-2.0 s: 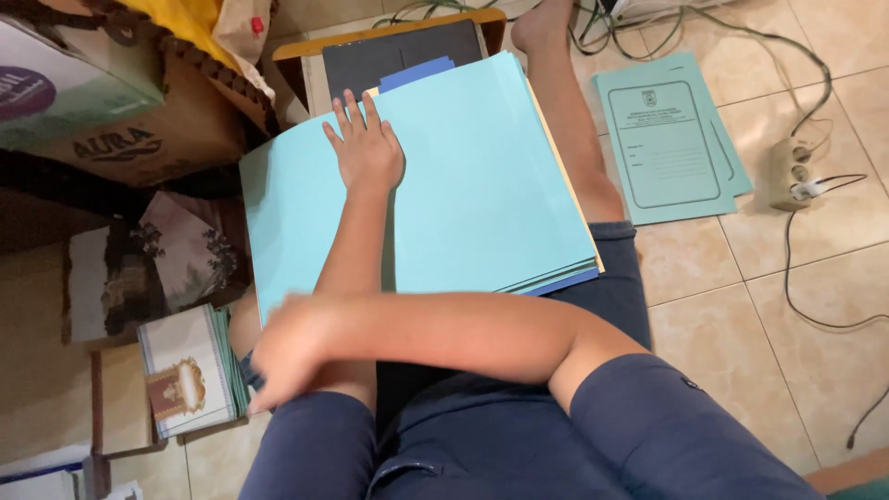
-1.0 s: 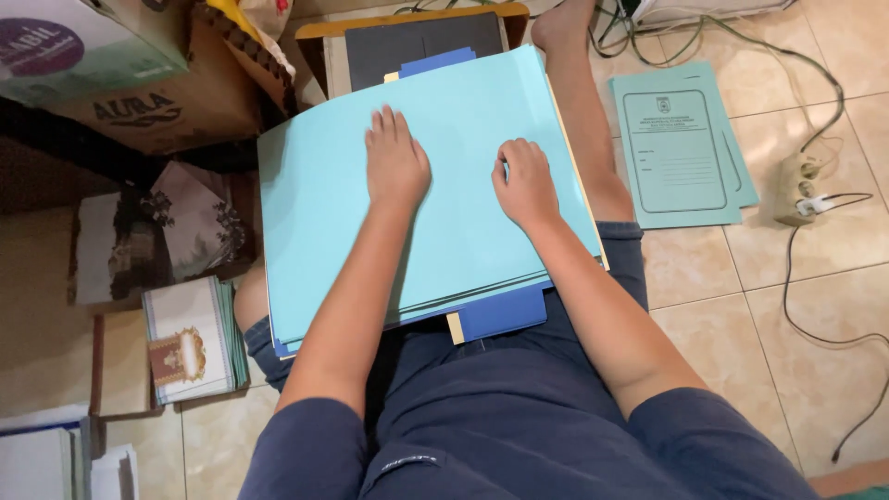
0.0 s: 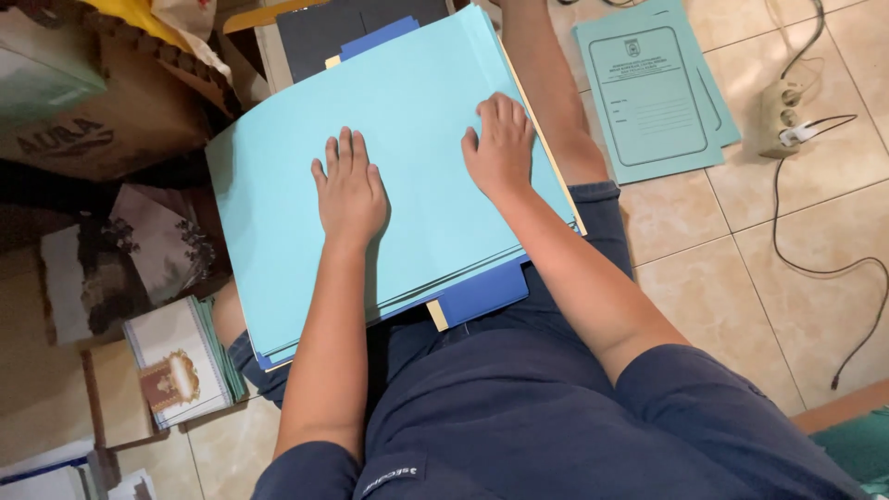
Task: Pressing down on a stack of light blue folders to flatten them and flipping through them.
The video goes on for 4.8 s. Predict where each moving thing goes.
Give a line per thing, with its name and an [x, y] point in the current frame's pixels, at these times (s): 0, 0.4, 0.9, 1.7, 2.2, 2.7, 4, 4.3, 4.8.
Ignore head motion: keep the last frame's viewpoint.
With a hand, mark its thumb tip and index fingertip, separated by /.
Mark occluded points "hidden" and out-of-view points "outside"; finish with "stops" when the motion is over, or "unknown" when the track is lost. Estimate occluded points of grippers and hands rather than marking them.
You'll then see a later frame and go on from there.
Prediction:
light blue folder with printed cover: [646, 94] [646, 94] [646, 94] [657, 90] [662, 70] [470, 140] [422, 159] stops
left hand: [372, 168]/[357, 137] [367, 163]/[350, 135] [368, 163]/[351, 133] [369, 161]/[352, 131] [368, 167]/[346, 134] [393, 164]/[362, 141] [394, 170]/[356, 141] stops
right hand: [471, 132]/[478, 119] [477, 158]/[494, 117] [471, 134]/[483, 92] [616, 174]/[649, 159] [722, 88]/[720, 72] [447, 293]/[443, 242] [517, 192]/[527, 151] [527, 186]/[538, 152] [525, 184]/[527, 154]

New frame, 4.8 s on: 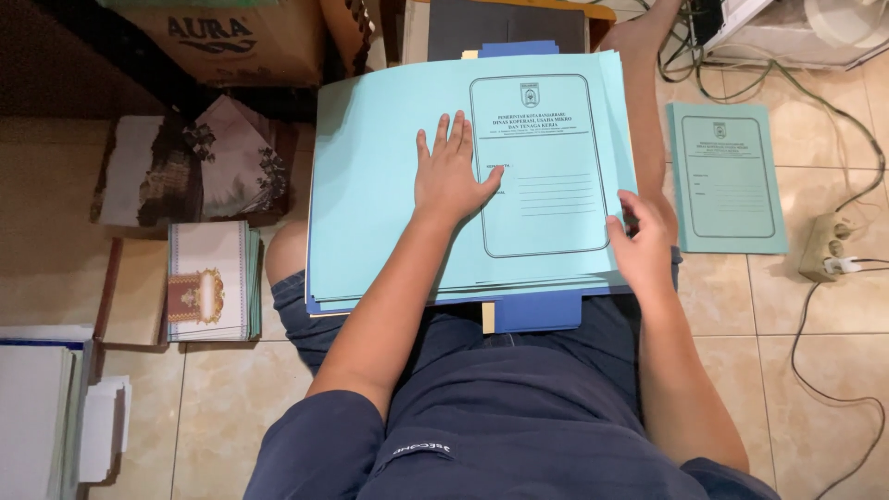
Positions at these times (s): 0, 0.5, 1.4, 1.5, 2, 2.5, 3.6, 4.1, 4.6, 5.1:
light blue folder with printed cover: [540, 164] [542, 160] [546, 157] [539, 158] [479, 180] [488, 174] [480, 176] [479, 183] [483, 178] [491, 177]
left hand: [500, 166]/[467, 127] [500, 166]/[467, 127] [474, 156]/[468, 127] [469, 155]/[466, 126] [248, 152]/[250, 121] [477, 133]/[459, 98] [489, 175]/[479, 141] [487, 164]/[475, 129] [487, 162]/[475, 127] [496, 164]/[477, 128]
right hand: [610, 218]/[621, 192] [611, 213]/[614, 192] [577, 188]/[565, 173] [544, 192]/[533, 179] [476, 215]/[473, 166] [521, 185]/[497, 160] [519, 181]/[498, 155] [603, 242]/[627, 215] [613, 248]/[632, 205] [597, 228]/[614, 208]

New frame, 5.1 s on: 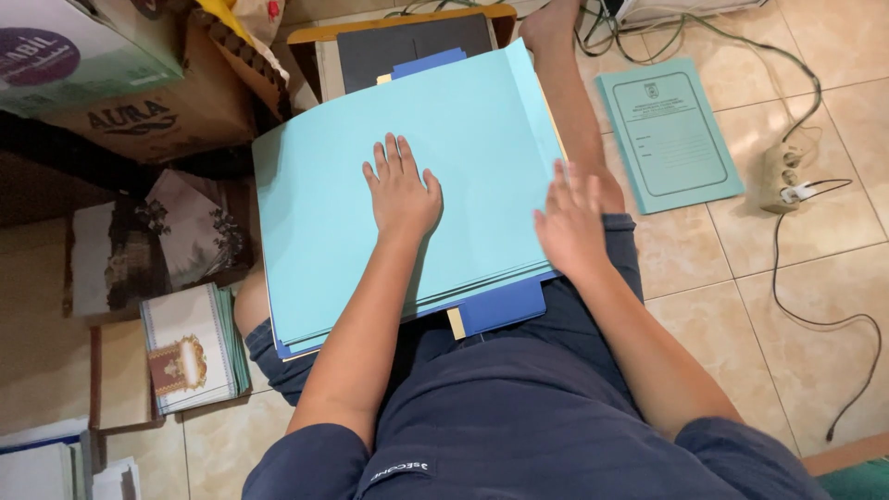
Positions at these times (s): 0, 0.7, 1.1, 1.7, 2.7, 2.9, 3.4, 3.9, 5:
right hand: [539, 211]/[551, 188] [497, 170]/[513, 128] [500, 155]/[512, 116] [479, 98]/[493, 60] [487, 124]/[500, 88] [501, 173]/[513, 135] [490, 111]/[505, 71] [503, 170]/[519, 131] [520, 209]/[535, 167]

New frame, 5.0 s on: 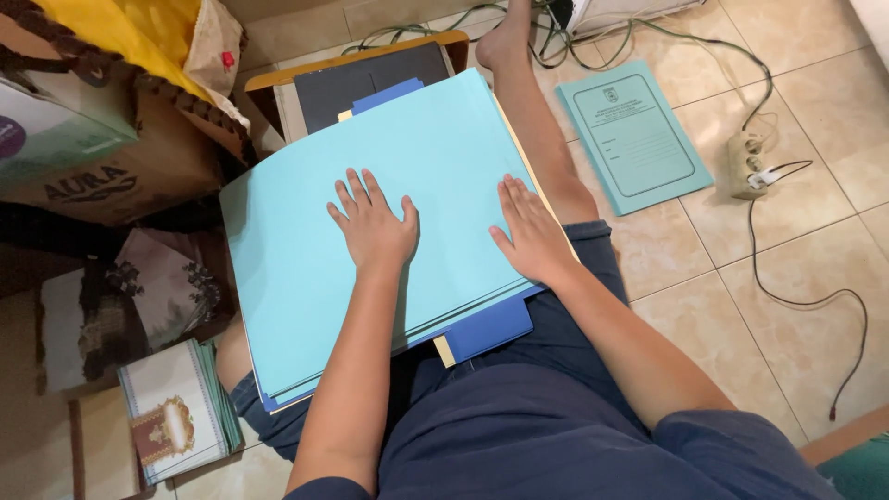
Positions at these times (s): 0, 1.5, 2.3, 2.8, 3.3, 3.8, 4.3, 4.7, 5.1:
left hand: [406, 199]/[366, 176] [402, 188]/[357, 170] [403, 198]/[375, 171] [384, 191]/[357, 167] [375, 202]/[355, 175] [324, 205]/[307, 172] [367, 200]/[355, 176] [384, 172]/[352, 148] [385, 195]/[365, 169]
right hand: [491, 228]/[501, 185] [463, 187]/[474, 148] [470, 206]/[482, 167] [469, 206]/[480, 168] [412, 207]/[415, 164] [393, 275]/[373, 236] [462, 159]/[480, 124] [457, 164]/[471, 128] [455, 165]/[470, 128]

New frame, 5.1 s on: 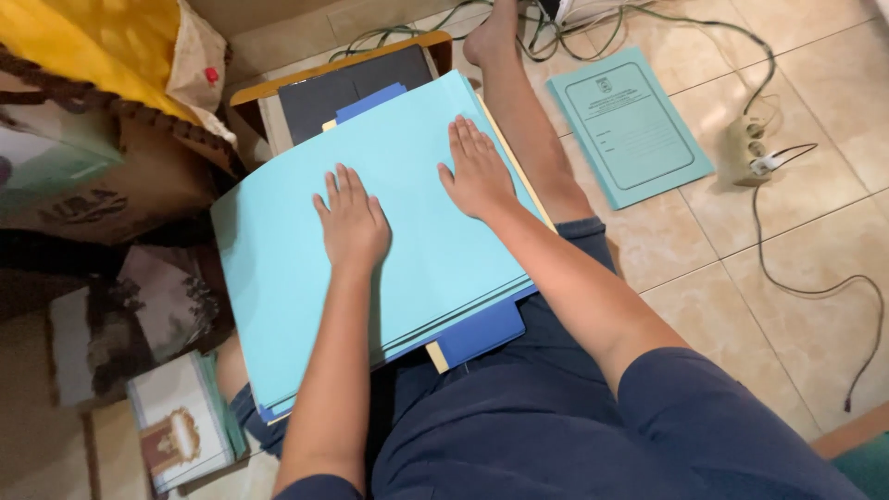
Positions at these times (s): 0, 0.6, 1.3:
left hand: [372, 200]/[351, 175] [322, 207]/[304, 179] [335, 207]/[322, 184]
right hand: [440, 166]/[455, 127] [345, 215]/[329, 180] [362, 209]/[350, 171]

